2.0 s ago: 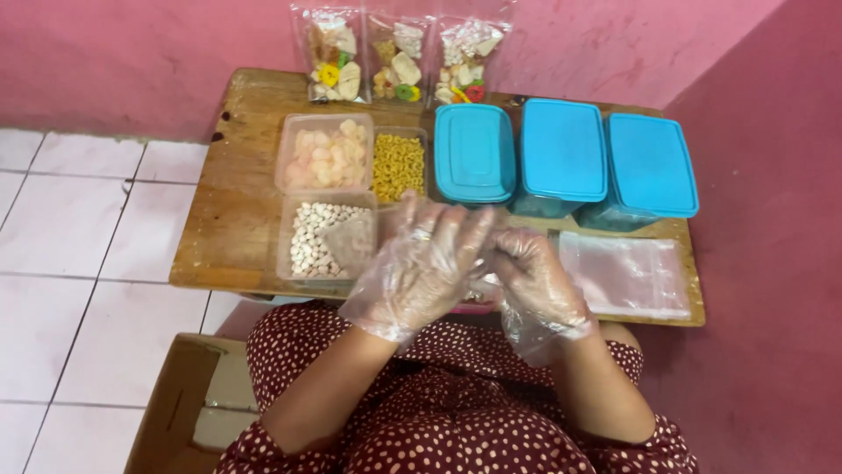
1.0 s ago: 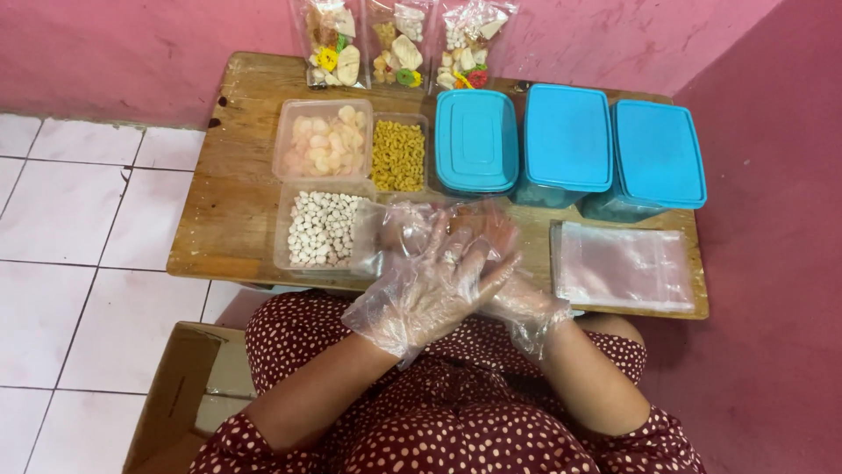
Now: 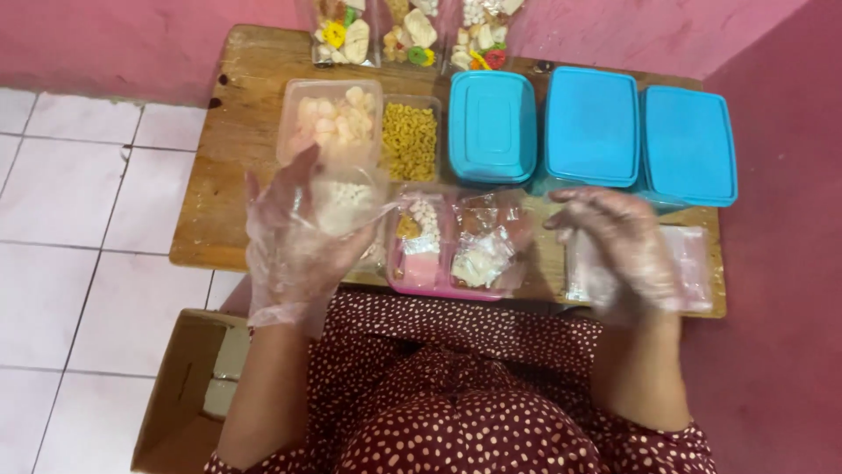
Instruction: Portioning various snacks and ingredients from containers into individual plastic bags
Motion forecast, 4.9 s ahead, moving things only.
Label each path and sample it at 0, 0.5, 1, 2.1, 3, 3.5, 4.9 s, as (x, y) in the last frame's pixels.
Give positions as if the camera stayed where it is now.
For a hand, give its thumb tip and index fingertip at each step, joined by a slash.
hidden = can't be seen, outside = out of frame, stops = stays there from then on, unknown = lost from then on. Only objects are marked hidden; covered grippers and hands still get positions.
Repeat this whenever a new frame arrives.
clear plastic bag: (339, 213) (419, 200) (428, 202) (452, 209) (493, 216) (506, 216) (508, 223)
blue rectangular lid: (689, 144) (689, 147) (738, 127) (630, 256) stops
left hand: (381, 199)/(322, 146) (448, 216)/(393, 146) (462, 222)/(419, 159) (480, 234)/(437, 167) (516, 248)/(502, 167) (523, 251)/(512, 168) (542, 242)/(514, 182)
right hand: (569, 207)/(559, 208) (647, 213)/(660, 179) (757, 194)/(756, 177) (667, 198)/(664, 192) (681, 147)/(670, 143) (553, 212)/(558, 171) (634, 160)/(641, 152)

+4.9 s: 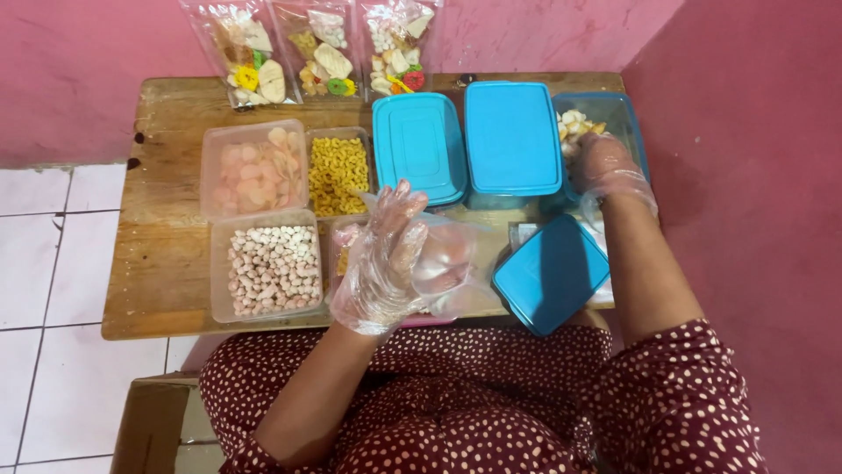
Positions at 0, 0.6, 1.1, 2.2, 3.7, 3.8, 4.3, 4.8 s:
clear plastic bag: (434, 255) (434, 241) (433, 231) (430, 222) (430, 216) (422, 217) (420, 236) (416, 225)
left hand: (475, 267)/(428, 218) (472, 260)/(431, 193) (465, 253)/(429, 179) (461, 255)/(417, 177) (461, 241)/(412, 165) (460, 246)/(410, 167) (452, 230)/(406, 164) (448, 237)/(394, 172)
right hand: (570, 161)/(576, 152) (556, 170)/(562, 148) (527, 170)/(527, 144) (563, 162)/(574, 162) (514, 141)/(511, 123) (567, 130)/(571, 115) (572, 158)/(575, 153) (534, 191)/(517, 165)

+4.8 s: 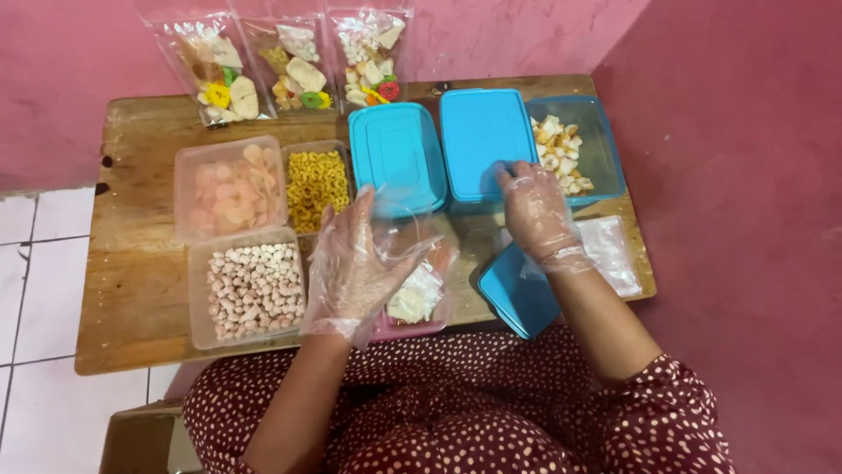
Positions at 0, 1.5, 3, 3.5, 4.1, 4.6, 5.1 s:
blue rectangular lid: (525, 287) (609, 247) (580, 152) stops
blue rectangular lid: (488, 142) (488, 142) (488, 142) (488, 142) (489, 147) (494, 127) (592, 127)
left hand: (430, 247)/(372, 186) (418, 256)/(370, 200) (420, 254)/(375, 193) (400, 261)/(377, 217) (416, 269)/(377, 209) (425, 272)/(376, 208) (418, 245)/(373, 210)
right hand: (514, 196)/(496, 170) (659, 243)/(667, 243) (484, 217)/(484, 181) (488, 209)/(483, 203) (527, 195)/(523, 192) (541, 167)/(545, 163) (656, 168)/(644, 160)

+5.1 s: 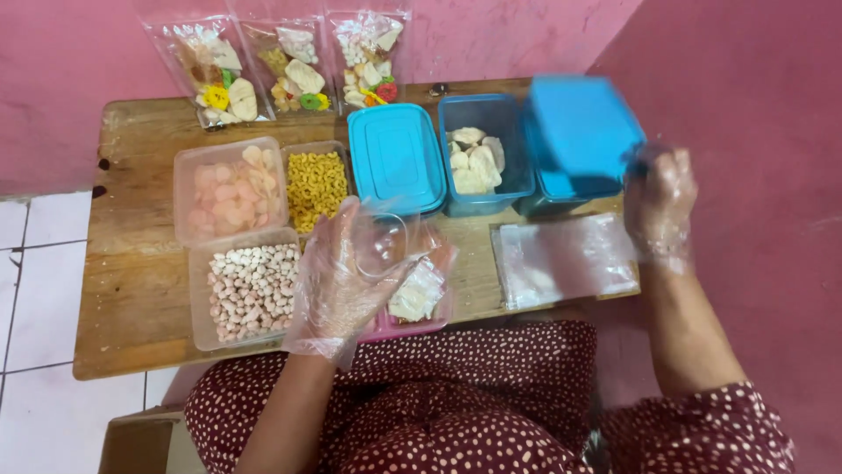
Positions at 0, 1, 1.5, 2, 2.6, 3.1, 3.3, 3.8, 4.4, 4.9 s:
clear plastic bag: (380, 241) (387, 244) (388, 251) (392, 263) (378, 275) (353, 263) (365, 260) (355, 268) (350, 266) (332, 271)
blue rectangular lid: (584, 126) (567, 150) (567, 150) (567, 150) (567, 150) (564, 148) (563, 147) (496, 172) (480, 146) (475, 152)
flat cream cracker: hidden hidden (480, 128) (405, 274) (368, 273) (341, 272) (352, 270) (342, 278) (339, 274) hidden
left hand: (416, 245)/(372, 211) (418, 261)/(364, 200) (413, 259)/(379, 207) (410, 266)/(397, 226) (397, 282)/(366, 231) (378, 268)/(346, 214) (386, 269)/(354, 214) (383, 274)/(352, 220) (380, 276)/(351, 224) (355, 279)/(321, 231)
right hand: (646, 166)/(635, 158) (479, 144)/(482, 147) (483, 129)/(486, 122) (416, 283)/(406, 259) (369, 307)/(346, 299) (541, 217)/(556, 176) (558, 205)/(559, 191) (473, 213)/(471, 206) (454, 195)/(463, 181) (404, 214)/(400, 210)

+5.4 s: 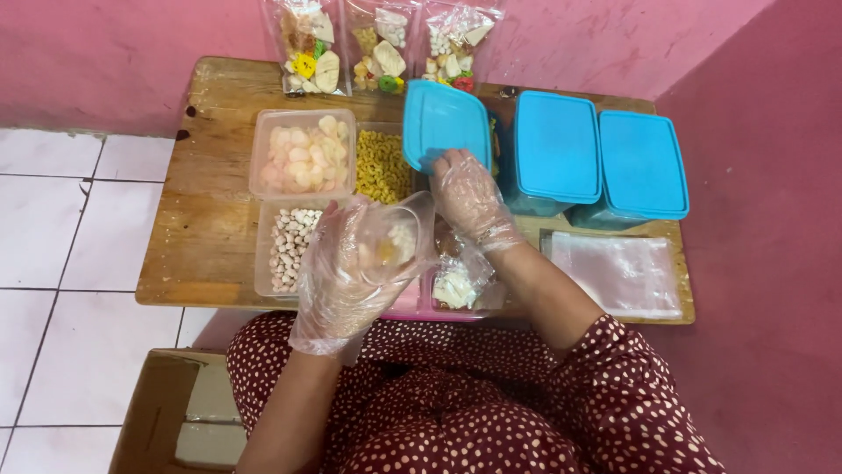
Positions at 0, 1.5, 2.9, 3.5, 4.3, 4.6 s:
clear plastic bag: (391, 237) (409, 234) (451, 326) (462, 254) (469, 253) (455, 254)
turquoise embossed lid: (446, 126) (624, 148) stops
yellow lattice snack sticks: hidden hidden (586, 321) (478, 282) (491, 265) (457, 266)
left hand: (414, 253)/(388, 203) (428, 245)/(406, 198) (441, 251)/(510, 274) (486, 262)/(451, 211) (468, 268)/(447, 204) (457, 281)/(448, 209)
right hand: (437, 179)/(440, 173) (462, 179)/(455, 179) (617, 339)/(604, 311) (511, 264)/(469, 243) (508, 288)/(521, 269) (531, 235)/(519, 228)

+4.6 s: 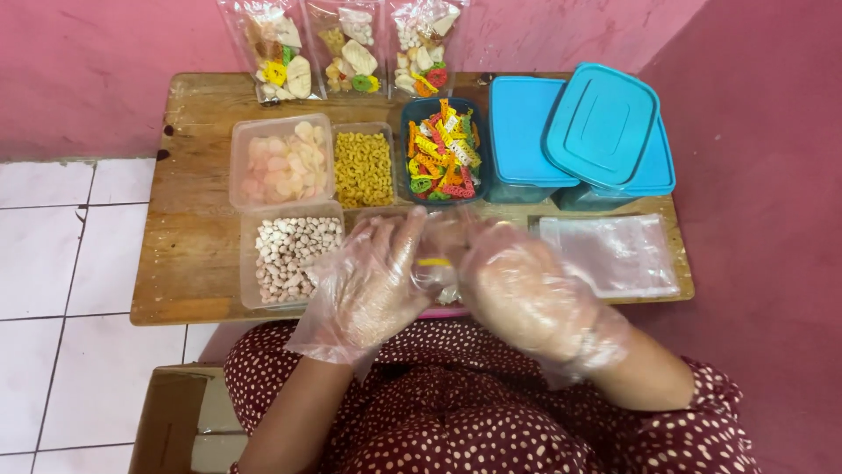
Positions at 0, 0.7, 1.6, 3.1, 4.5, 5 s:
clear plastic bag: (434, 250) (371, 238) (364, 231) (360, 236) (374, 237) (378, 236)
yellow lattice snack sticks: (434, 262) (354, 258) (348, 248) (352, 252) (362, 256) (366, 255)
left hand: (440, 277)/(420, 205) (383, 261)/(359, 202) (375, 246)/(343, 194) (375, 257)/(340, 189) (390, 266)/(349, 198) (381, 272)/(355, 203)
right hand: (506, 224)/(493, 219) (445, 178)/(455, 172) (442, 153)/(437, 146) (437, 150)/(438, 151) (456, 167)/(449, 150) (448, 185)/(452, 186)

